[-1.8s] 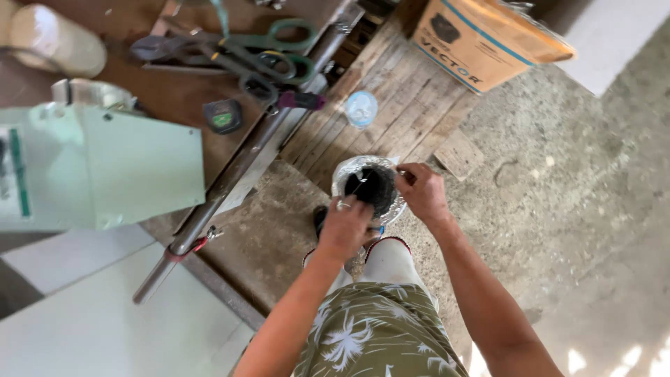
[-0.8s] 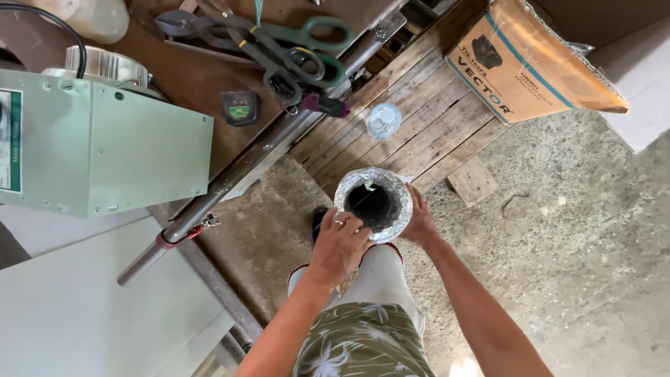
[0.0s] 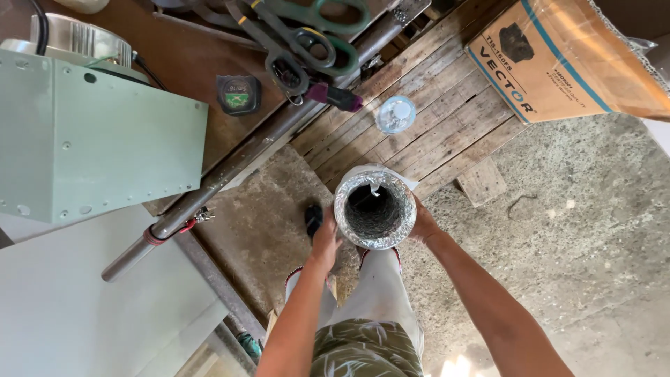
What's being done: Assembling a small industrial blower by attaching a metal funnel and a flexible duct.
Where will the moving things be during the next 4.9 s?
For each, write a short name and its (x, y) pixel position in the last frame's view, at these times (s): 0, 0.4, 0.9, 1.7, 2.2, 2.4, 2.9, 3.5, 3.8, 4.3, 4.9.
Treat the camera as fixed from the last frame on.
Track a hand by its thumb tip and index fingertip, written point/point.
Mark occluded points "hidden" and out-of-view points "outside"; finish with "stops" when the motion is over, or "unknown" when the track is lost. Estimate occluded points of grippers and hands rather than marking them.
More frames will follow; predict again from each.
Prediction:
flexible aluminum foil duct in white plastic wrap: (375, 207) (357, 210) (229, 283) outside outside outside outside outside outside outside outside
left hand: (326, 211)/(330, 206) (305, 213)/(319, 207) (39, 304)/(58, 271) outside outside outside outside outside outside outside outside
right hand: (383, 227)/(383, 192) (364, 244)/(368, 209) (299, 326)/(303, 291) outside outside outside outside outside outside outside outside

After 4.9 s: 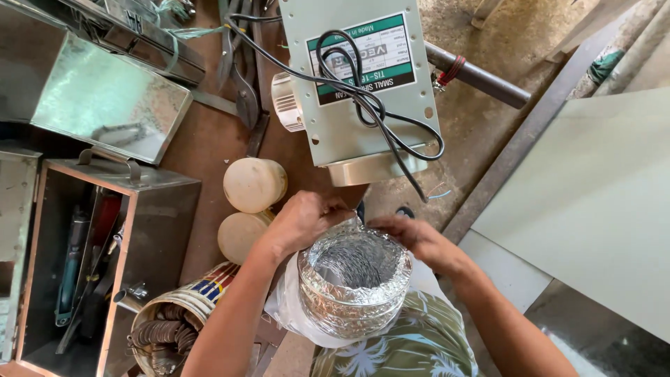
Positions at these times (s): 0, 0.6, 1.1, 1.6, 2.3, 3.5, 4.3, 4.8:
left hand: (348, 216)/(347, 208) (338, 230)/(331, 216) (335, 218)/(329, 217) (329, 237)/(321, 224) (331, 282)/(328, 256) (319, 305)/(314, 288) (323, 306)/(320, 288) (331, 231)/(332, 218)
right hand: (401, 267)/(369, 220) (368, 216)/(366, 213) (364, 230)/(368, 210) (350, 300)/(355, 293) (383, 279)/(387, 264) (404, 290)/(403, 274) (385, 237)/(387, 225) (375, 244)/(376, 230)

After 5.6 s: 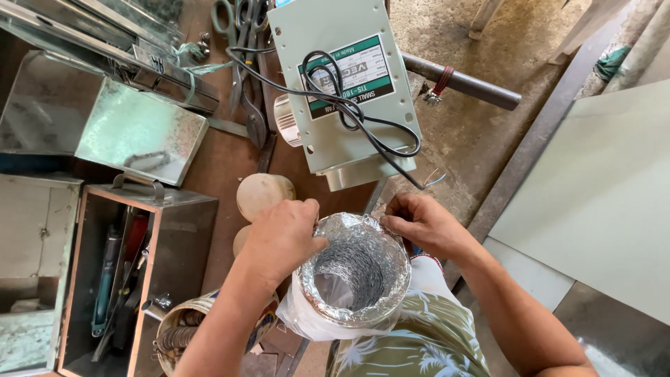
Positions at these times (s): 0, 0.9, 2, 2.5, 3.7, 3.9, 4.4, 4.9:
flexible aluminum foil duct in white plastic wrap: (347, 280) (351, 274) (359, 232) (371, 233) (370, 241) stops
left hand: (326, 236)/(309, 226) (313, 212)/(305, 227) (318, 178)/(318, 180) (368, 193)/(359, 189) (369, 195)/(367, 187) (371, 190)/(369, 185) (371, 195)/(368, 189) (364, 197)/(361, 187)
right hand: (383, 222)/(386, 224) (389, 207)/(386, 209) (415, 148)/(398, 150) (418, 152)/(397, 152) (401, 191)/(401, 180) (401, 186)/(404, 174) (430, 183)/(403, 168) (413, 181)/(408, 175)

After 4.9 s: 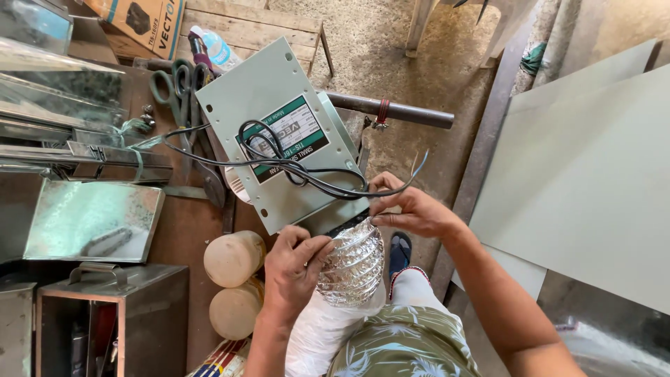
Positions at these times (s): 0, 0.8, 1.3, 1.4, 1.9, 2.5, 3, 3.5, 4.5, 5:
flexible aluminum foil duct in white plastic wrap: (339, 293) (340, 283) (341, 286) (340, 287) (343, 287) (343, 289) (349, 285) (347, 279) stops
left hand: (330, 246)/(326, 237) (318, 243)/(303, 241) (318, 240)/(308, 229) (319, 238)/(313, 227) (318, 235)/(310, 231) (331, 239)/(324, 232) (328, 224)/(319, 223) (311, 232)/(315, 224) (316, 241)/(312, 232) (313, 237)/(305, 231)
right hand: (374, 227)/(369, 221) (378, 217)/(375, 214) (383, 213)/(379, 208) (383, 213)/(379, 208) (379, 215)/(377, 208) (381, 217)/(378, 211) (383, 205)/(380, 201) (395, 199)/(392, 193) (409, 198)/(407, 190) (410, 197)/(407, 189)

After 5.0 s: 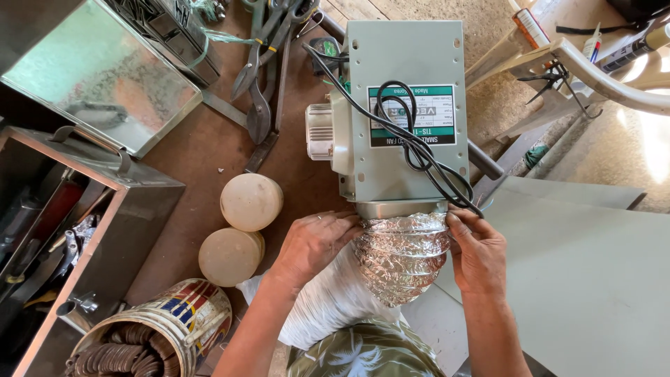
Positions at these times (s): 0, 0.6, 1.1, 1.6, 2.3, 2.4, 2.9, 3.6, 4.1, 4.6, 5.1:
flexible aluminum foil duct in white plastic wrap: (372, 283) (372, 282) (373, 281) (374, 281) (375, 279) (376, 281) (379, 289) (373, 296) (375, 301) (380, 291) (372, 295)
left hand: (359, 232)/(352, 222) (371, 231)/(350, 230) (355, 231)/(359, 212) (356, 228)/(357, 216) (373, 223)/(367, 215) (372, 223)/(365, 216) (372, 224)/(363, 217) (364, 232)/(344, 229) (385, 235)/(372, 230) (368, 226)/(361, 218) (348, 226)/(344, 222)
right hand: (455, 220)/(453, 210) (450, 218)/(449, 209) (447, 218)/(447, 210) (446, 217)/(446, 211) (441, 204)/(442, 197) (442, 205)/(439, 195) (429, 216)/(423, 195) (417, 218)/(405, 215) (412, 219)/(404, 212) (423, 229)/(400, 210) (417, 223)/(399, 216)

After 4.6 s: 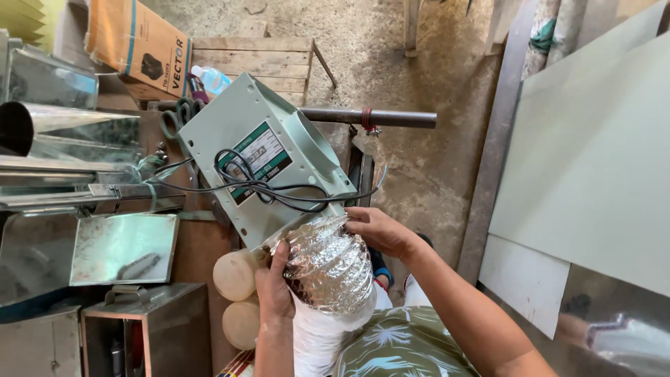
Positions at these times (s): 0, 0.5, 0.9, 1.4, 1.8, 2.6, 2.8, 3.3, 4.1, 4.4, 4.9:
flexible aluminum foil duct in white plastic wrap: (327, 295) (322, 300) (323, 305) (323, 300) (326, 297) (311, 293) (310, 300) (318, 287) (323, 292) (346, 284) (308, 292)
left hand: (281, 247)/(289, 239) (267, 253)/(282, 247) (263, 253)/(284, 248) (260, 260)/(278, 252) (262, 265)/(277, 254) (270, 245)/(274, 236) (269, 246)/(274, 234) (275, 257)/(276, 240) (283, 261)/(292, 250) (267, 247)/(275, 244) (262, 258)/(269, 254)
right hand: (347, 226)/(337, 213) (350, 220)/(339, 219) (350, 237)/(339, 238) (347, 211)/(342, 212) (344, 219)/(344, 219) (342, 207)/(332, 226) (342, 215)/(336, 226) (370, 189)/(355, 195) (356, 194)/(350, 201) (365, 191)/(357, 198) (352, 191)/(341, 202)

